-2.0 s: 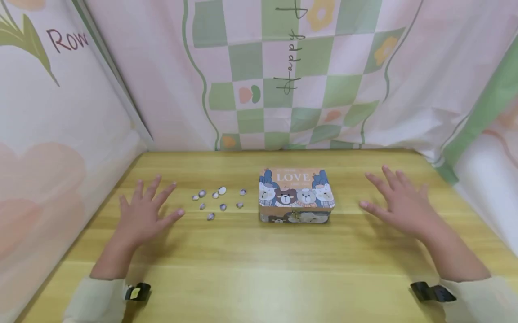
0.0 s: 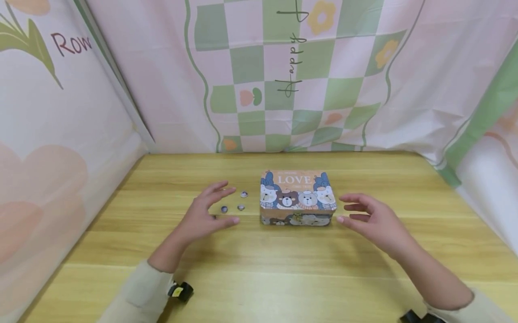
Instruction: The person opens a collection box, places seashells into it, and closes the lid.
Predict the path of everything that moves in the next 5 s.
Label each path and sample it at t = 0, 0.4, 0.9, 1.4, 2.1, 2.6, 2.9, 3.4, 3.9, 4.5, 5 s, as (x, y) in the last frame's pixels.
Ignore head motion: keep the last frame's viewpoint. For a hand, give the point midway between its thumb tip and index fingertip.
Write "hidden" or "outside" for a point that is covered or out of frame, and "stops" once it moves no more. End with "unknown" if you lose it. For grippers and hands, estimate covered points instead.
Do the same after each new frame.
left hand: (248, 204) (260, 207) (271, 207) (279, 206) (279, 205) (280, 204) (280, 204) (281, 196) (281, 188) (280, 183) (278, 177)
right hand: (349, 207) (342, 212) (332, 221) (317, 226) (311, 225) (310, 224) (312, 223) (314, 214) (316, 206) (335, 198) (352, 178)

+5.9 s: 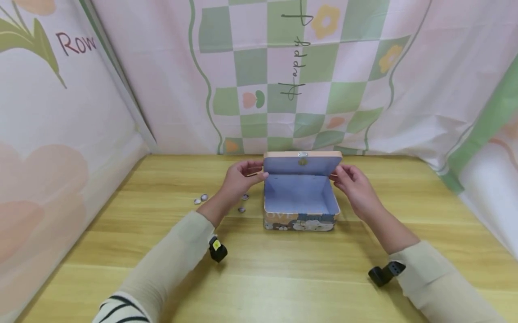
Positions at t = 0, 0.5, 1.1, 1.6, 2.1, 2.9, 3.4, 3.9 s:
left hand: (277, 169) (278, 167) (278, 167) (280, 172) (278, 172) (264, 178) (251, 183) (232, 191)
right hand: (346, 167) (340, 168) (338, 171) (336, 174) (337, 174) (346, 180) (346, 191) (347, 194)

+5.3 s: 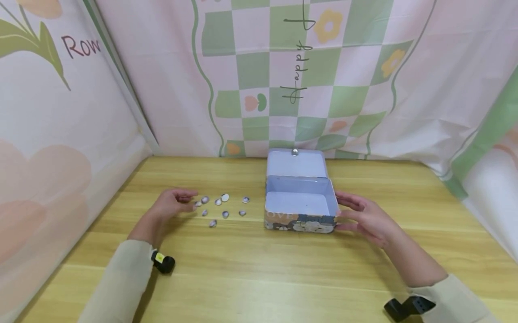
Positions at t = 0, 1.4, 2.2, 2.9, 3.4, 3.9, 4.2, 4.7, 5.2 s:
small white seashell: (198, 204) (197, 201) (212, 188) (242, 180) (266, 176) (284, 171) (291, 172) (293, 177) (307, 201)
left hand: (208, 200) (209, 202) (223, 189) (254, 180) (278, 178) (296, 173) (302, 173) (303, 178) (299, 174)

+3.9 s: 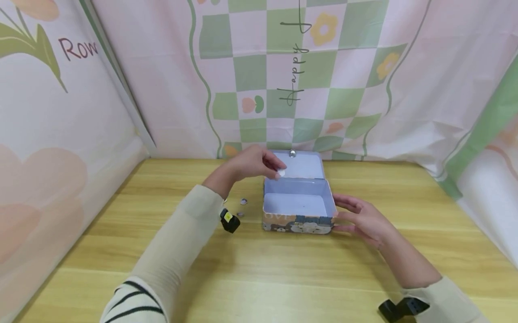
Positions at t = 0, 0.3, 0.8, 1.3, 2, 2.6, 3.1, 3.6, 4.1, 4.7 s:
small white seashell: (282, 172) (288, 174) (291, 178) (305, 202) stops
left hand: (293, 174) (299, 174) (300, 179) (297, 175) (279, 168) (254, 172) (230, 178) (219, 189) (211, 197) (213, 202)

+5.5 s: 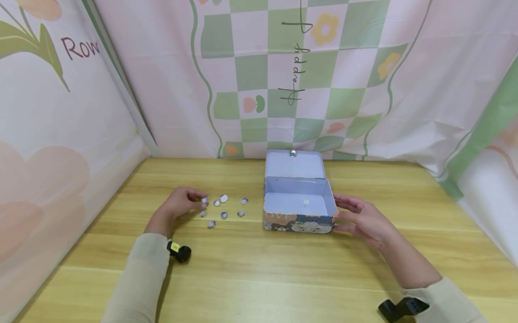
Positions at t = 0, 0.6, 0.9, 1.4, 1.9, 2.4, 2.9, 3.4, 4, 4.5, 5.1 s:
round purple seashell: (205, 200) (205, 189) (208, 183) (217, 176) (231, 172) (247, 168) (267, 167) (279, 168) (286, 174) (282, 185) (286, 201)
left hand: (217, 200) (218, 189) (221, 183) (231, 177) (244, 173) (261, 171) (281, 169) (293, 171) (298, 176) (293, 180) (288, 173)

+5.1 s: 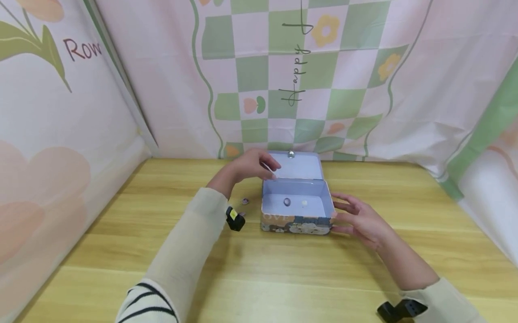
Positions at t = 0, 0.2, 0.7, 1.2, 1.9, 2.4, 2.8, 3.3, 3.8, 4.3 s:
small gray-purple seashell: (204, 215) (204, 215) (204, 215) (204, 215) (204, 215) (204, 215) (204, 215) (203, 216) (203, 215) (214, 206)
left hand: (288, 174) (284, 176) (269, 183) (253, 190) (229, 204) (220, 216) (217, 219) (217, 217) (217, 216) (228, 208)

